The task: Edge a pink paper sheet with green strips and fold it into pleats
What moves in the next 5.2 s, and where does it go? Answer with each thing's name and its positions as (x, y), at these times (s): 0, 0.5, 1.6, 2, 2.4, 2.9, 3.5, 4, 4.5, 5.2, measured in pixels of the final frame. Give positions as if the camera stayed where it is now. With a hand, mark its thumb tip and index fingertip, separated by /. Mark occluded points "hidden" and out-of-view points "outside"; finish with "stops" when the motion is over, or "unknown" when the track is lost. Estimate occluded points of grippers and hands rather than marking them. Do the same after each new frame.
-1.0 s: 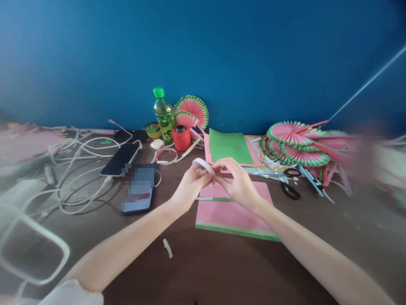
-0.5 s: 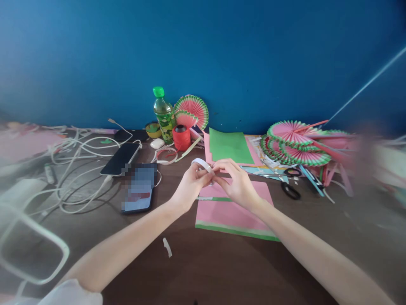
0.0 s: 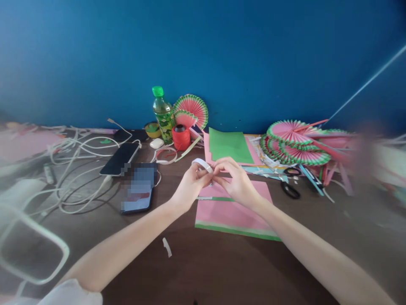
right hand: (214, 177)/(216, 176) (213, 177)/(215, 174) (217, 174)/(217, 179) (217, 174)/(217, 178) (217, 175)/(217, 178) (216, 175)/(217, 172) (216, 177)/(217, 179) (217, 178)/(218, 182) (217, 177)/(216, 178) (217, 178)/(229, 176)

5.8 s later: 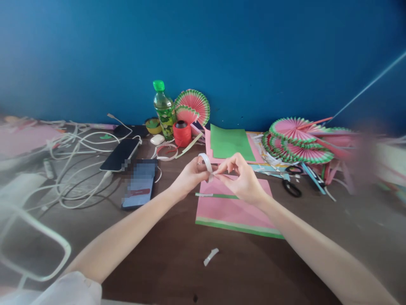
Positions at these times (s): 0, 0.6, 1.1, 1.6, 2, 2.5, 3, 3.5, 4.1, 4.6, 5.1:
white double-sided tape roll: (205, 165) (208, 164) (205, 163) (205, 164) (205, 164) (215, 181) (215, 181) (200, 163) (183, 174) (183, 169) (183, 169)
long white tape piece: hidden hidden hidden hidden hidden (229, 167) (231, 169) (230, 171) (221, 169) (237, 185) (245, 193)
left hand: (214, 174)/(212, 159) (215, 173)/(216, 162) (214, 173)/(214, 160) (214, 171)/(214, 158) (210, 166)/(212, 160) (220, 184)/(229, 183) (217, 184)/(230, 183) (204, 170)/(206, 176) (213, 171)/(211, 175) (228, 188)/(228, 192) (232, 191)/(233, 196)
right hand: (218, 176)/(232, 173) (217, 177)/(229, 176) (218, 179)/(231, 177) (217, 181)/(229, 180) (221, 176)/(235, 174) (235, 165)/(246, 158) (236, 167)/(240, 158) (238, 158)/(236, 150) (232, 166)/(234, 161) (246, 178)/(249, 179) (252, 192)/(260, 185)

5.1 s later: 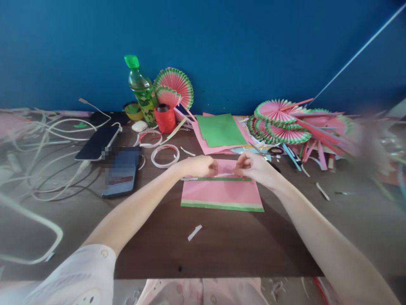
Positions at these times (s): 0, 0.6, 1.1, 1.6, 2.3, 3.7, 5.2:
white double-sided tape roll: (165, 156) (165, 156) (165, 156) (165, 156) (165, 156) hidden (216, 164)
narrow green paper strip: (218, 179) (218, 179) (218, 179) (218, 179) (219, 180) (209, 180) (213, 179)
right hand: (231, 173)/(239, 166) (232, 178)/(233, 172) (234, 180)/(233, 173) (234, 179)/(232, 173) (233, 179)/(235, 178) (230, 171)/(227, 170) (230, 168)/(229, 157)

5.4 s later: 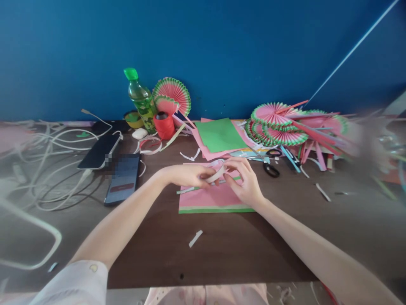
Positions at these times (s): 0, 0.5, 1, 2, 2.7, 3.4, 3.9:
left hand: (208, 188)/(217, 185) (205, 186)/(208, 190) (223, 179)/(221, 183) (224, 183)/(220, 183) (215, 176)/(221, 177) (213, 174)/(219, 179) (216, 173)/(218, 181)
right hand: (226, 175)/(223, 166) (226, 177)/(222, 164) (226, 173)/(225, 165) (224, 175)/(229, 173) (227, 171)/(225, 173) stops

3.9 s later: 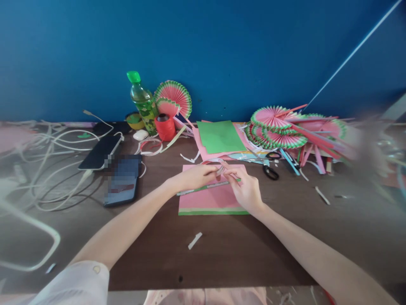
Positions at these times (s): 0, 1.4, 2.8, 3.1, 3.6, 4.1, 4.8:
white double-sided tape roll: (213, 169) (175, 161) stops
narrow green paper strip: (211, 186) (211, 186) (217, 184) (199, 189) (198, 188) (198, 188) (223, 182)
short white tape piece: hidden (231, 166) (238, 159) (234, 161) (230, 166) (229, 174) (227, 180)
left hand: (216, 175)/(218, 183) (200, 166)/(197, 168) (225, 177)/(220, 183) (224, 178)/(224, 184) (226, 179)/(223, 185) (225, 179)/(223, 183) (223, 180)/(223, 185)
right hand: (228, 175)/(225, 176) (238, 162)/(236, 168) (239, 160)/(244, 168) (237, 163)/(242, 170) (235, 166)/(240, 172) (231, 175)/(234, 176) (229, 178)/(232, 177)

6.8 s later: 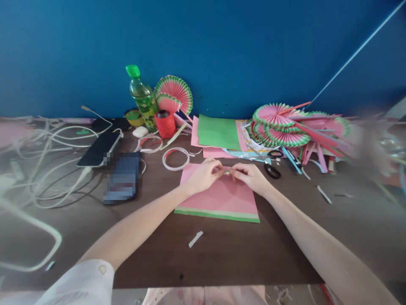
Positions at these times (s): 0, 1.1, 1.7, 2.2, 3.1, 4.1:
narrow green paper strip: (225, 173) (225, 173) (224, 174) (195, 195) (200, 197) (198, 201)
right hand: (230, 172)/(233, 181) (230, 172)/(231, 179) (226, 174)/(228, 179) (228, 172)/(232, 181) (230, 172)/(223, 172) (227, 175)/(225, 179)

